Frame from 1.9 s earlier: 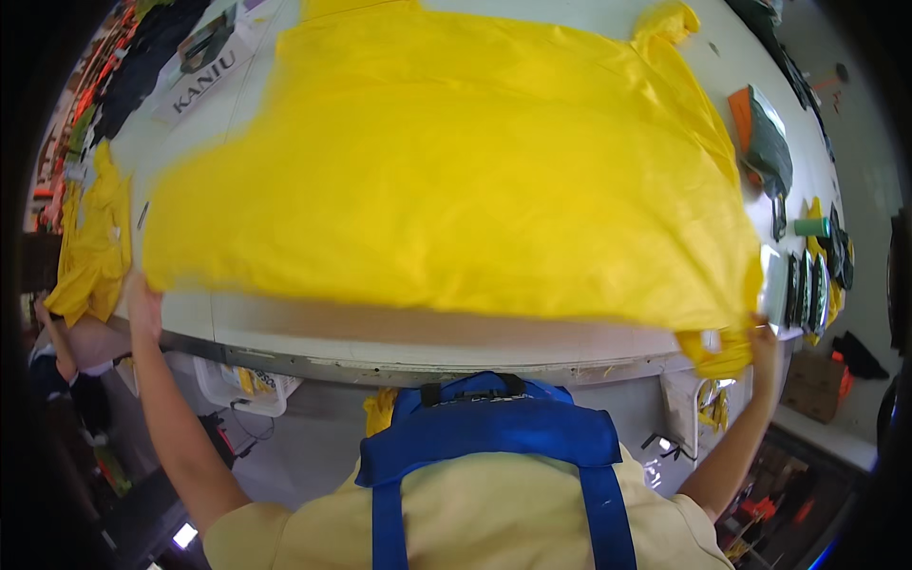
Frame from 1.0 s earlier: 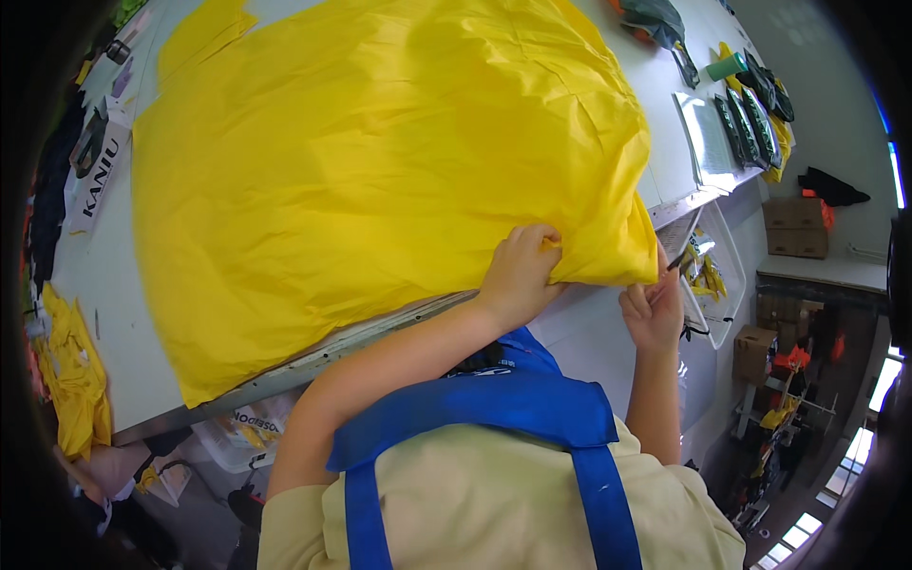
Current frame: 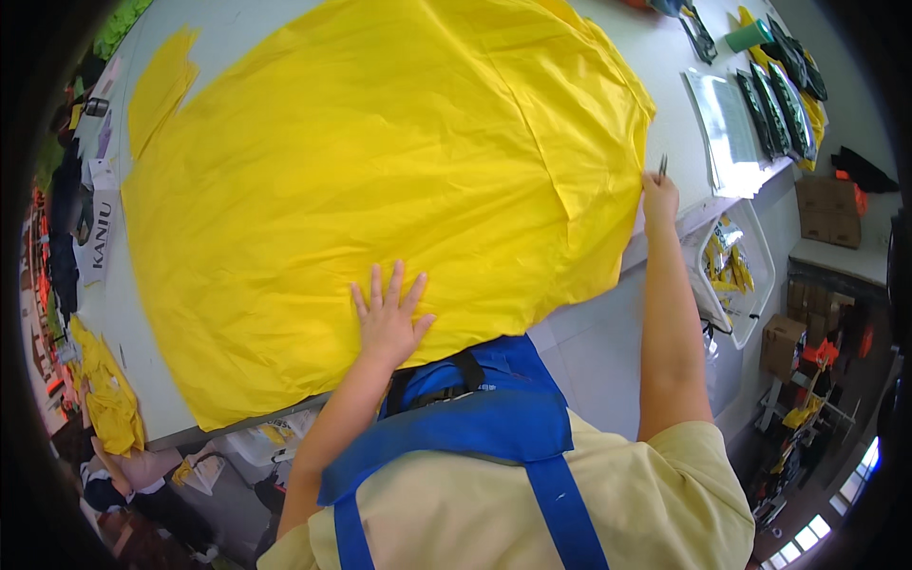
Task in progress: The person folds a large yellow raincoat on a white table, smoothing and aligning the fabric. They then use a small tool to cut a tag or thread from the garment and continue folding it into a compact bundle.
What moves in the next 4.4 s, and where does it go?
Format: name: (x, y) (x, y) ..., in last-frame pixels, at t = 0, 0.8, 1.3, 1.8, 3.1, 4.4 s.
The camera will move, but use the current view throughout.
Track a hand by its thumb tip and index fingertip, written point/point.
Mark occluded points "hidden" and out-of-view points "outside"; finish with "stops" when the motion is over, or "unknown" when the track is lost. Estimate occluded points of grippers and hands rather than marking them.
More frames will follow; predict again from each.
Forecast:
large yellow raincoat: (399, 199) (359, 191) (354, 231) (392, 211) (333, 218) (259, 298)
small metal thread snips: (663, 168) (612, 55) (654, 135) hidden hidden (346, 368)
left hand: (428, 320)/(419, 280) (401, 266)/(373, 230) (256, 368)/(231, 364) (543, 334)/(573, 306) (239, 346)/(242, 340) (271, 379)/(261, 383)
right hand: (648, 172)/(647, 175) (601, 54)/(593, 53) (638, 133)/(637, 121) (563, 307)/(553, 292) (619, 136)/(621, 131) (351, 398)/(349, 371)

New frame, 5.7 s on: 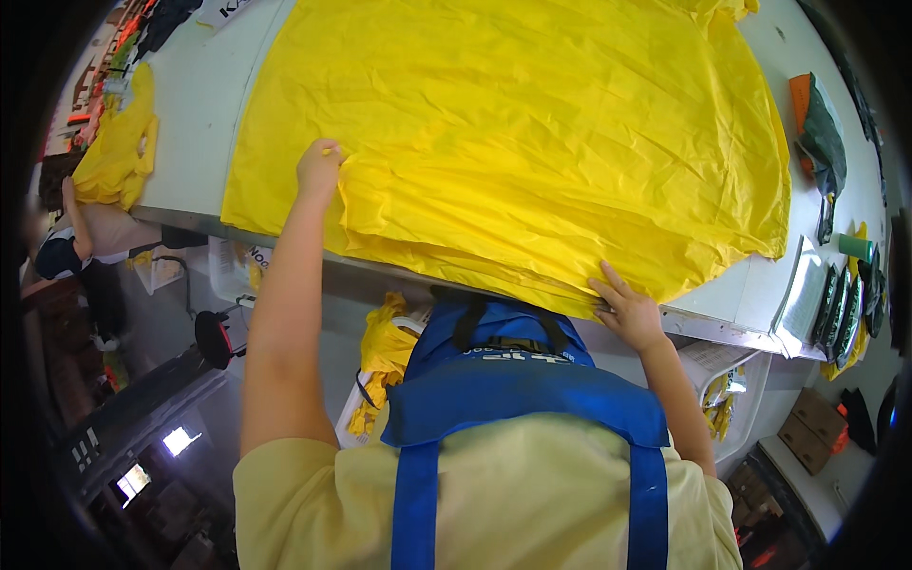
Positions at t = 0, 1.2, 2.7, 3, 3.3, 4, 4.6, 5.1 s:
large yellow raincoat: (513, 142) (497, 115) (491, 147) (451, 139) (437, 135) (544, 140) (487, 129) (451, 148)
small metal thread snips: (606, 304) (727, 140) (629, 221) (627, 223) (636, 227) hidden hidden hidden
left hand: (341, 146)/(338, 141) (298, 69)/(290, 78) (472, 178)/(471, 142) (267, 183)/(252, 183) (231, 185)/(234, 180) (433, 174)/(444, 142) (426, 158)/(427, 126) (254, 180)/(257, 184)
right hand: (606, 312)/(597, 284) (710, 139)/(724, 138) (623, 219)/(620, 198) (620, 227)/(617, 195) (623, 226)/(621, 197) (672, 212)/(674, 205) (605, 177)/(612, 142) (528, 81)/(481, 74)

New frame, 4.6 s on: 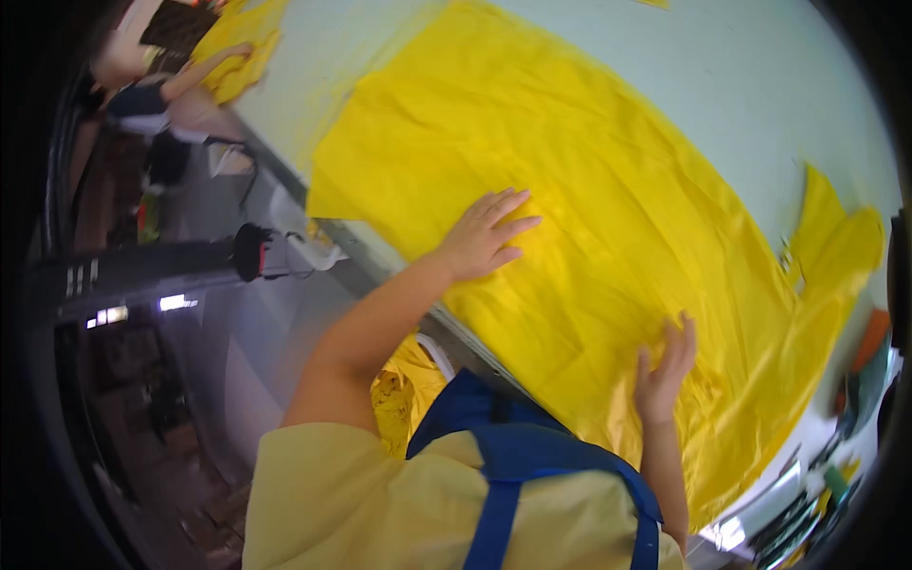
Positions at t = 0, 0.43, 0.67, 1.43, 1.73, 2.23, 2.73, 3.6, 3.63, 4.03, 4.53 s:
large yellow raincoat: (577, 249) (539, 230) (507, 212) (531, 225) (590, 247) (634, 273) (686, 286) (634, 297) (633, 296) (606, 270) (568, 233)
left hand: (507, 246)/(522, 215) (338, 164)/(341, 166) (317, 140)/(327, 129) (440, 157)/(439, 120) (525, 170)/(541, 135) (760, 342)/(782, 313) (743, 336)/(764, 310) (469, 101)/(476, 90) (467, 102)/(475, 92) (469, 98)/(476, 103) (520, 105)/(522, 117)
right hand: (657, 347)/(682, 321) (614, 354)/(582, 295) (134, 412)/(178, 436) outside (817, 332)/(816, 318) (840, 255)/(837, 264) (709, 318)/(718, 302) (723, 443)/(726, 437) (720, 445)/(725, 436) (760, 262)/(762, 264) (776, 260)/(777, 277)

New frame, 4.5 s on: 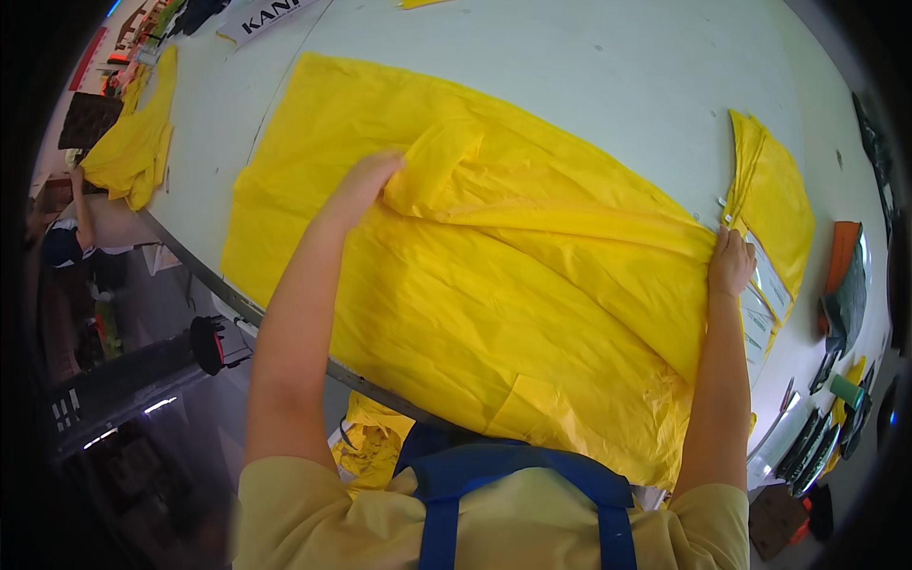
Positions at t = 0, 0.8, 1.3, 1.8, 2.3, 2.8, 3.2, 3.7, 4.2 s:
large yellow raincoat: (492, 271) (507, 281) (465, 356) (535, 366) (518, 368) (469, 338) (447, 325) (462, 351) (664, 460)
left hand: (409, 154)/(415, 164) (433, 111)/(447, 96) (325, 351)/(326, 342) unknown
right hand: (721, 228)/(726, 243) (737, 278)/(742, 262) (610, 482)/(610, 479) (726, 429)/(742, 412) (733, 419)/(747, 393) (551, 406)/(572, 378) (558, 407)/(574, 380) (490, 421)/(550, 390) (448, 408)/(456, 380)

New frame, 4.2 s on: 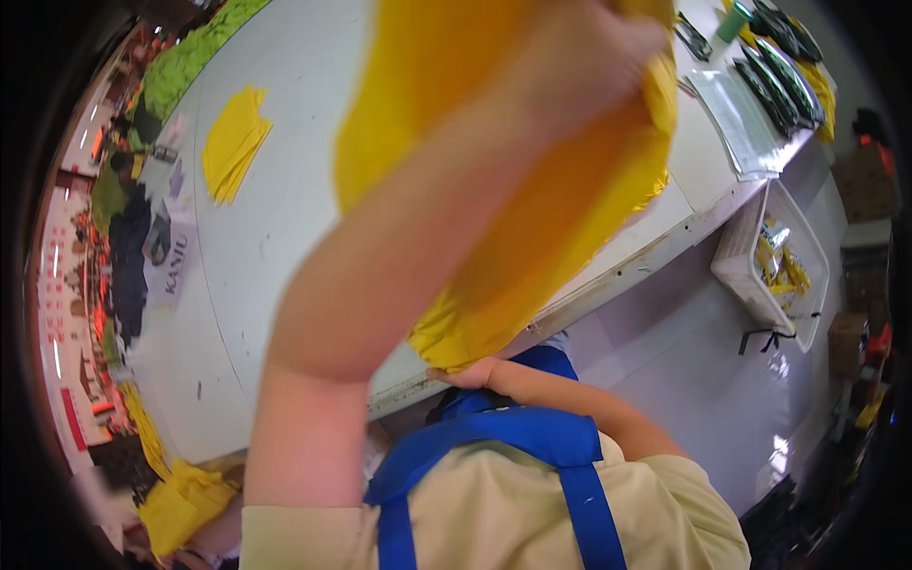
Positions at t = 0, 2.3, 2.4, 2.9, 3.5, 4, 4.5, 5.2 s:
large yellow raincoat: (520, 214) (558, 224) (555, 214) (566, 203) (592, 178) (597, 180) (574, 193) (548, 215)
left hand: (648, 40)/(644, 44) (560, 133)/(540, 127) (561, 132)/(544, 130) (589, 129)/(582, 126) (584, 114)/(593, 108) (588, 108)/(584, 108) (570, 129)/(559, 109) (556, 121)/(558, 120)

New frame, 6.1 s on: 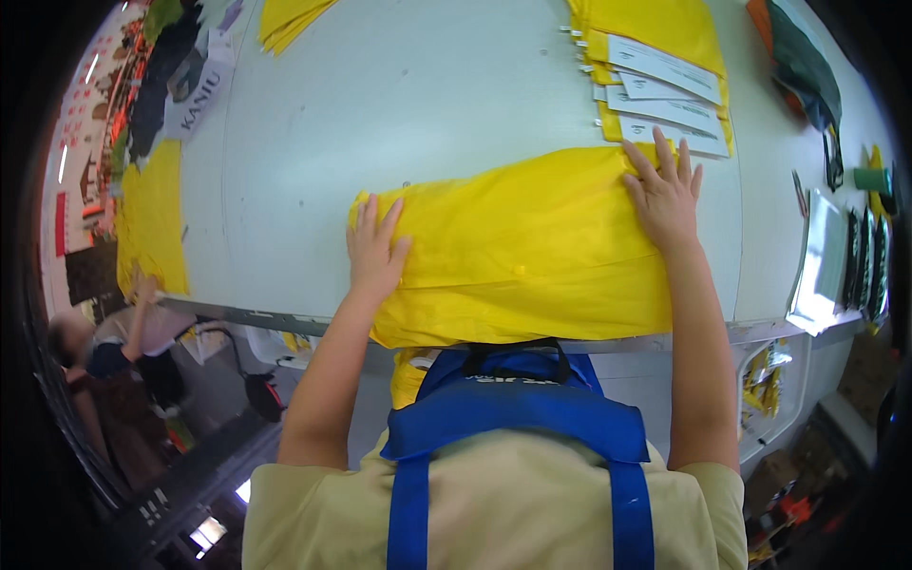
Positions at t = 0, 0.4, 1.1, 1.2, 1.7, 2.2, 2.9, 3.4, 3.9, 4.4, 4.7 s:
large yellow raincoat: (520, 254) (500, 241) (504, 245) (505, 249) (633, 247) (642, 216) (608, 228) (568, 195) (528, 232) (520, 256) (502, 223)
left hand: (405, 233)/(397, 199) (398, 270)/(379, 236) (376, 273)/(369, 250) (375, 272)/(374, 241) (572, 300)/(558, 228) (570, 280)/(551, 216) (542, 248)/(545, 222) (517, 279)/(552, 241) (493, 286)/(494, 259) (480, 289)/(472, 260) (514, 280)/(511, 261)
right hand: (635, 175)/(637, 144) (657, 179)/(672, 147) (562, 234)/(584, 191) (535, 235)/(547, 199) (575, 235)/(557, 215) (746, 275)/(752, 285) (680, 229)/(678, 218) (597, 255)/(605, 238) (584, 236)/(612, 209) (567, 272)/(570, 245) (548, 245)/(573, 211)

